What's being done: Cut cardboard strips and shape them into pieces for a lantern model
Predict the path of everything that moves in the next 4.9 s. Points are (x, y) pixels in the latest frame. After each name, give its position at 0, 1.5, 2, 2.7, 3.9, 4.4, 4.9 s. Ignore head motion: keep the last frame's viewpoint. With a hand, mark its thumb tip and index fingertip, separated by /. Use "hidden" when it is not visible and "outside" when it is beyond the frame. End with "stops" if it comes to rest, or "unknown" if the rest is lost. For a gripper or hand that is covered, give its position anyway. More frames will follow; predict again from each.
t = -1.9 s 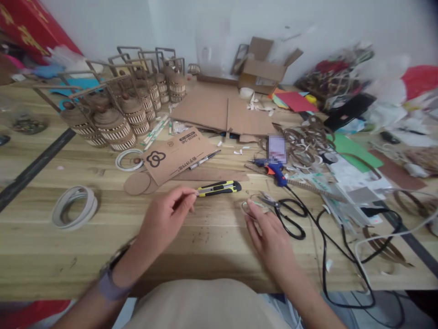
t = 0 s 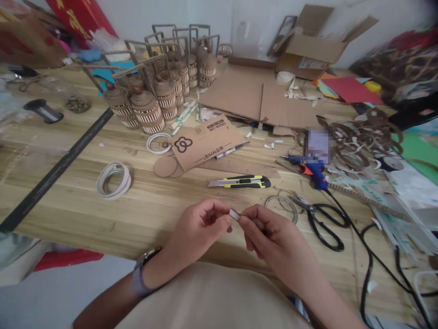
long thin cardboard strip: (237, 217) (236, 221) (237, 221) (243, 218) (234, 199) (232, 206) (258, 222)
white tape backing strip: (234, 215) hidden hidden (252, 216) hidden hidden hidden
left hand: (228, 217)/(229, 215) (230, 221)/(232, 230) (230, 224)/(234, 231) (224, 214)/(225, 221) (185, 193)/(177, 192) (193, 201)/(189, 199) (215, 202)/(202, 205)
right hand: (238, 215)/(240, 232) (243, 218)/(237, 225) (243, 222)/(237, 227) (262, 211)/(259, 221) unknown

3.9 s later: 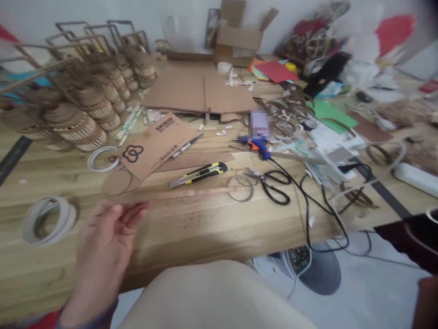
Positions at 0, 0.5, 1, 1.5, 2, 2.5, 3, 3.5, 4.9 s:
long thin cardboard strip: (188, 193) (189, 200) (212, 206) (203, 205) (208, 208) (219, 207) (221, 209) (222, 209) (218, 208)
round cardboard disc: (116, 183) (116, 183) (116, 183) (119, 181) (123, 180) (180, 214) (174, 226) (168, 214) (180, 209)
left hand: (133, 205)/(120, 207) (144, 210)/(135, 209) (165, 203)/(155, 211) (107, 188)/(112, 189) (116, 180)/(114, 176) (167, 215)/(176, 217) (159, 223)/(169, 227) (164, 211)/(159, 202) (172, 209)/(176, 215)

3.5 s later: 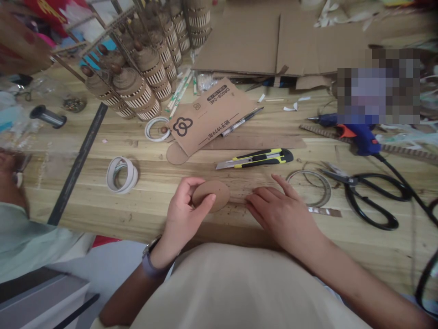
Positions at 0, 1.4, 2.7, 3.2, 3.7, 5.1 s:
long thin cardboard strip: (277, 207) (274, 206) (274, 208) (279, 205) (280, 207) (259, 200)
round cardboard disc: (211, 196) (224, 194) (226, 197) hidden hidden hidden
left hand: (211, 194)/(206, 183) (218, 193)/(221, 200) stops
right hand: (256, 198)/(252, 206) (253, 198)/(254, 208) (257, 199)/(256, 209) (312, 209)/(289, 203) (308, 211)/(306, 211) (264, 206)/(259, 201)

